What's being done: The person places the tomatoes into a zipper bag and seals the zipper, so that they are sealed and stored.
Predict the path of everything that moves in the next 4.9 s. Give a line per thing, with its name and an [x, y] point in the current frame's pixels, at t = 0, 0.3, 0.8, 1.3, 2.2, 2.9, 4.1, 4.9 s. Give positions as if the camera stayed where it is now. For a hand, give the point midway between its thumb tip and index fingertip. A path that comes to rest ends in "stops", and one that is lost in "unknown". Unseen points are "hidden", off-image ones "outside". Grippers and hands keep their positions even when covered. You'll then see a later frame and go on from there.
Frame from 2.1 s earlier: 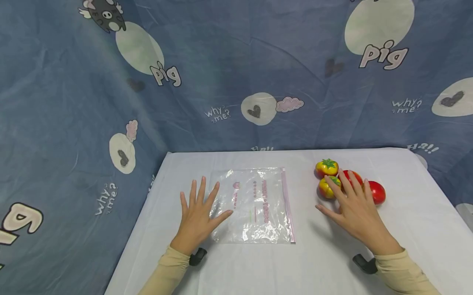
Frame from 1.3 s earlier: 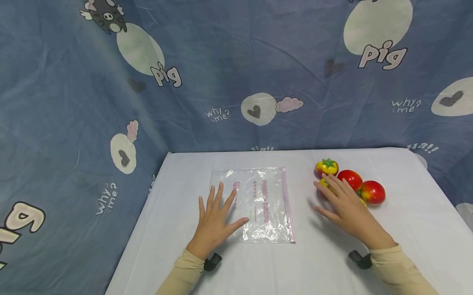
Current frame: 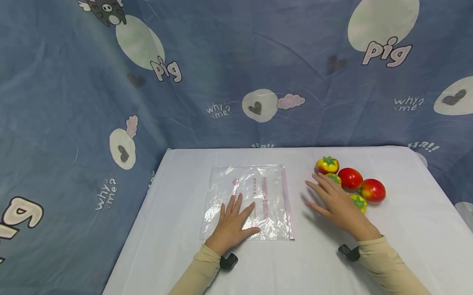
right hand: [300, 194] [298, 194] [296, 194] [293, 195] [282, 186] [278, 182] [272, 180] [274, 180]

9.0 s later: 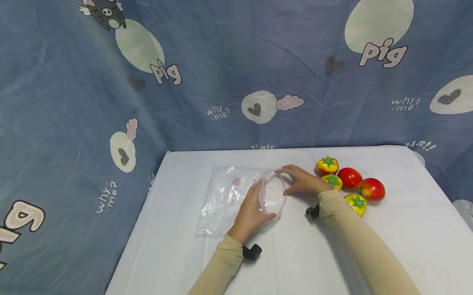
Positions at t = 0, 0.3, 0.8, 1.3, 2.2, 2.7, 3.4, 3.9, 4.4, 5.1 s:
right hand: [272, 182] [272, 183] [271, 184] [269, 184] [268, 184] [269, 183] [288, 181] [309, 188] [338, 193] [343, 204]

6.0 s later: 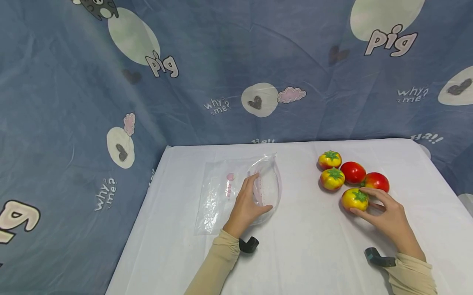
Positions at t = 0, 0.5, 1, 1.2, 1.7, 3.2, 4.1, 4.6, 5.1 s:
yellow-red tomato with green stem: [356, 200] [350, 200] [341, 198] [336, 198] [327, 197] [296, 186] [277, 185] [274, 185] [273, 186]
right hand: [346, 198] [342, 199] [333, 197] [329, 197] [321, 196] [289, 184] [269, 184] [266, 183] [264, 184]

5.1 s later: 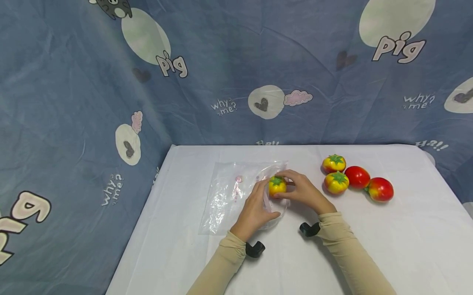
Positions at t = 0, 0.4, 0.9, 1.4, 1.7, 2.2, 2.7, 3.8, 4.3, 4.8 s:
yellow-red tomato with green stem: [277, 188] [278, 188] [274, 186] [269, 184] [267, 184] [260, 182] [254, 182] [248, 182] stops
right hand: [268, 186] [273, 186] [269, 184] [267, 184] [265, 184] [259, 187] [257, 183] [250, 179] unknown

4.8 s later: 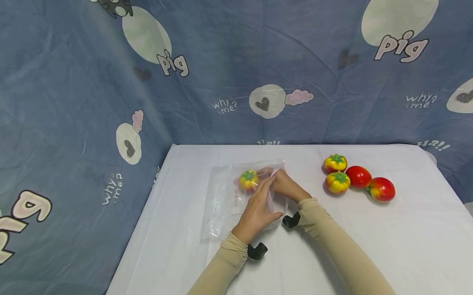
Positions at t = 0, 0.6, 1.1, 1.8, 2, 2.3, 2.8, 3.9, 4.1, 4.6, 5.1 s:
yellow-red tomato with green stem: [338, 183] [338, 183] [338, 183] [338, 183] [338, 183] [338, 183] [338, 182] [331, 186] [331, 186] [330, 187] [326, 187]
right hand: [252, 179] [264, 180] [279, 176] [311, 173] [320, 174] [329, 175] [333, 181] [324, 185] stops

